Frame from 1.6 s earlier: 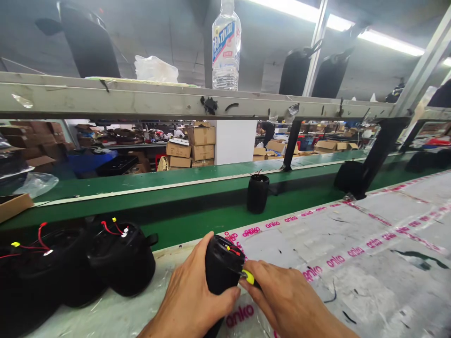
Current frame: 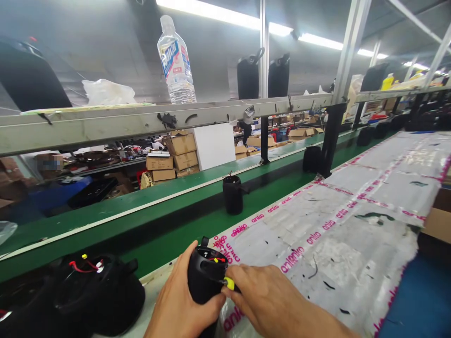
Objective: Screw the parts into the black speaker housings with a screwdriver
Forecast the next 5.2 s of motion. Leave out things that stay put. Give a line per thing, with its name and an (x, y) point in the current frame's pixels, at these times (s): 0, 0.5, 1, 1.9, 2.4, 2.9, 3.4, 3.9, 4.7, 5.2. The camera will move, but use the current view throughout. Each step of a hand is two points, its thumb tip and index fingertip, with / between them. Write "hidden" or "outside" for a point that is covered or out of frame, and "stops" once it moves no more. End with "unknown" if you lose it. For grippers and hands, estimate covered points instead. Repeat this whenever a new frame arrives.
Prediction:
yellow and black utility knife: (229, 284) (231, 286) (228, 283) (227, 274) (226, 285) (230, 287) (231, 288) (233, 289) (233, 282) (234, 286)
black speaker housing with wires: (206, 284) (208, 287) (206, 285) (200, 286) (203, 291) (203, 292) (204, 292) (208, 292) (203, 291) (204, 290)
left hand: (214, 286)/(196, 244) (216, 288)/(199, 247) (217, 282)/(199, 248) (203, 279)/(200, 246) (216, 289)/(203, 248) (218, 286)/(204, 248) (219, 286)/(204, 247) (222, 288)/(206, 248) (213, 279)/(192, 239) (216, 283)/(199, 245)
right hand: (232, 290)/(232, 290) (236, 288)/(231, 289) (251, 293)/(234, 287) (221, 279)/(224, 276) (226, 293)/(229, 287) (230, 291)/(232, 288) (241, 290)/(234, 289) (249, 294)/(235, 286) (231, 287)/(231, 288) (234, 291)/(236, 293)

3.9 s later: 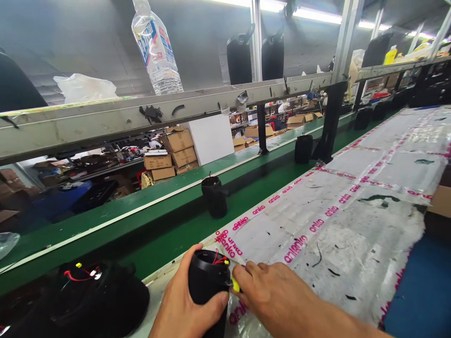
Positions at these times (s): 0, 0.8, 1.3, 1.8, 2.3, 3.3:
yellow and black utility knife: (235, 284) (234, 278) (236, 281) (231, 280) (232, 282) (223, 280)
black speaker housing with wires: (209, 290) (203, 290) (204, 289) (200, 286) (199, 286) (196, 282)
left hand: (222, 286)/(205, 246) (212, 278)/(191, 237) (216, 282)/(198, 243) (214, 272)/(189, 241) (210, 269)/(179, 238) (209, 268)/(183, 249)
right hand: (252, 288)/(237, 281) (232, 283)/(232, 284) (236, 286)/(238, 289) (231, 289)/(229, 290) (231, 287)/(230, 289) (220, 279)/(226, 285)

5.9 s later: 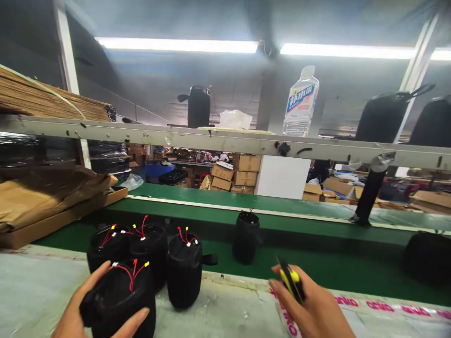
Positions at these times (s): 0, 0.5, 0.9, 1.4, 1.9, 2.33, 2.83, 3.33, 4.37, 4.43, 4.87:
yellow and black utility knife: (291, 280) (250, 224) (302, 280) (331, 335) outside outside outside outside outside outside outside
black speaker housing with wires: (246, 238) (246, 238) (256, 303) (246, 332) (253, 337) outside outside outside outside outside outside
right hand: (265, 266)/(265, 266) (248, 230)/(247, 230) (284, 288)/(295, 295) (318, 335)/(306, 324) outside outside outside outside outside outside outside

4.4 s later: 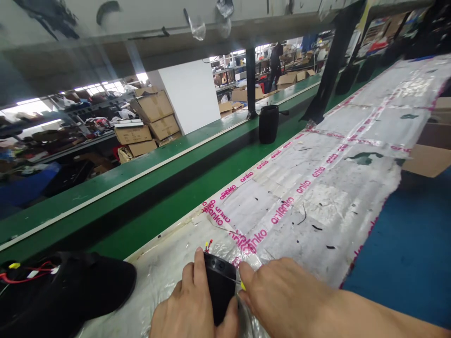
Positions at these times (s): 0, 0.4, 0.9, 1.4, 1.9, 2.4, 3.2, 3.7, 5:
yellow and black utility knife: (242, 285) (234, 279) (231, 279) (233, 281) (234, 282) (229, 278) (231, 250) (234, 259) (241, 270)
black speaker housing with wires: (219, 286) (212, 282) (212, 283) (212, 283) (214, 285) (210, 283) (201, 279) (210, 277) hidden
right hand: (256, 303)/(249, 295) (236, 288)/(236, 283) (229, 289)/(234, 289) (233, 288)/(233, 288) (237, 289)/(236, 286) (235, 286)/(235, 287) (224, 262)/(221, 257) (233, 270)/(232, 265) (235, 271)/(240, 270)

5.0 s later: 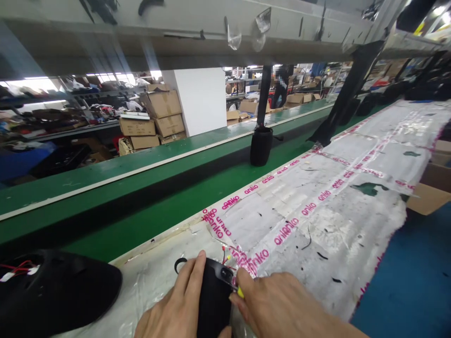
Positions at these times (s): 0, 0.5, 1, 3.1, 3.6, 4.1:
yellow and black utility knife: (240, 292) (233, 284) (258, 265) (244, 139) (242, 239) (266, 300)
black speaker housing with wires: (261, 146) (261, 146) (261, 146) (243, 147) (222, 231) (218, 323)
right hand: (234, 292)/(239, 292) (227, 289)/(233, 285) (255, 273)/(245, 251) (240, 148)/(243, 141) (215, 254)/(231, 248) (272, 320)/(258, 292)

